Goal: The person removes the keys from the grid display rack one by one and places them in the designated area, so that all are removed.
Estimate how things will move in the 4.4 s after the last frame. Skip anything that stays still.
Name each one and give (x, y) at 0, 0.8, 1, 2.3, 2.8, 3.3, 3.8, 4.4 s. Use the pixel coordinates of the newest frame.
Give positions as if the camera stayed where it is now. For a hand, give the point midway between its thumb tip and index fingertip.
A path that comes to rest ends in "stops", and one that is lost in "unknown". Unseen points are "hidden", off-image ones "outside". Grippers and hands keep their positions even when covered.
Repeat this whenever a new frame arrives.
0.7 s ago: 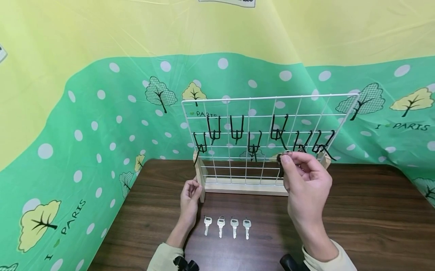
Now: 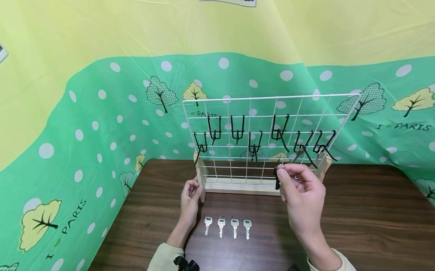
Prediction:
silver key with ring: (277, 178) (274, 192) (273, 196) (264, 221) (260, 226) (260, 226) (260, 228) (261, 233)
right hand: (287, 170) (283, 184) (282, 189) (270, 214) (268, 220) stops

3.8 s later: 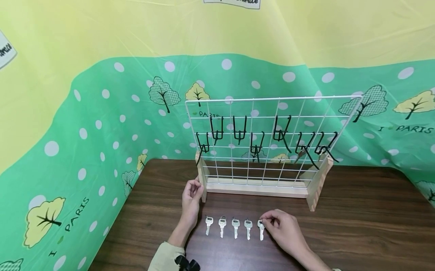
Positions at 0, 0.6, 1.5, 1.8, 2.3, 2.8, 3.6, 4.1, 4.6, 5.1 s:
silver key with ring: (300, 155) (300, 155) (300, 155) (300, 155) (300, 155) (300, 155) (300, 155) (300, 155) (302, 160) (301, 167)
right hand: (268, 222) (270, 223) (271, 227) (272, 226) (273, 222) (280, 203) (305, 170) (305, 160) (309, 161) (310, 162)

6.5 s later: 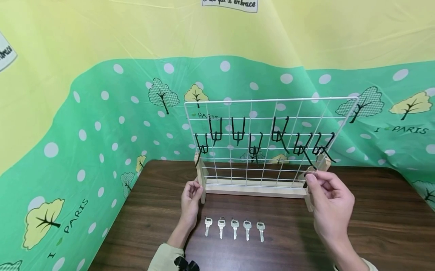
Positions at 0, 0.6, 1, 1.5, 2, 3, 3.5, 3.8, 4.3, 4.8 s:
silver key with ring: (307, 181) (307, 189) (299, 194) (292, 207) (285, 215) (274, 226) (274, 231) stops
right hand: (317, 175) (317, 184) (308, 191) (298, 202) (290, 209) (281, 221) (282, 226) stops

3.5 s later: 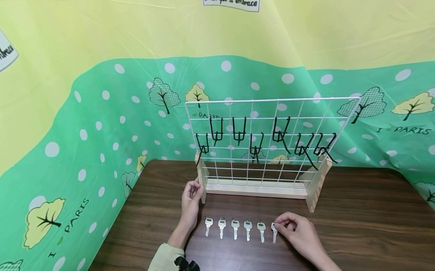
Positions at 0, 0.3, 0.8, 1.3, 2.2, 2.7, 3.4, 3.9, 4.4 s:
right hand: (282, 227) (282, 225) (283, 225) (282, 225) (289, 210) (307, 189) (327, 167) (330, 158) (329, 156)

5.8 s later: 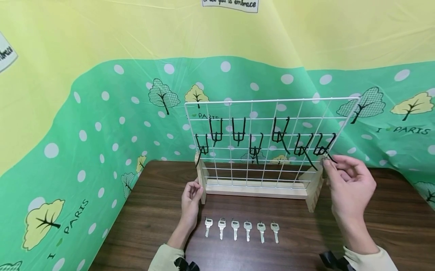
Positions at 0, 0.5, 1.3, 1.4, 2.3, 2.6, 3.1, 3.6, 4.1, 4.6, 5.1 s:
silver key with ring: (324, 167) (325, 172) (329, 176) (329, 176) (329, 185) (321, 195) (303, 211) (294, 222) (290, 230) stops
right hand: (338, 159) (336, 162) (341, 166) (342, 166) (339, 179) (331, 187) (312, 204) (302, 215) (299, 225) (299, 227) (296, 227)

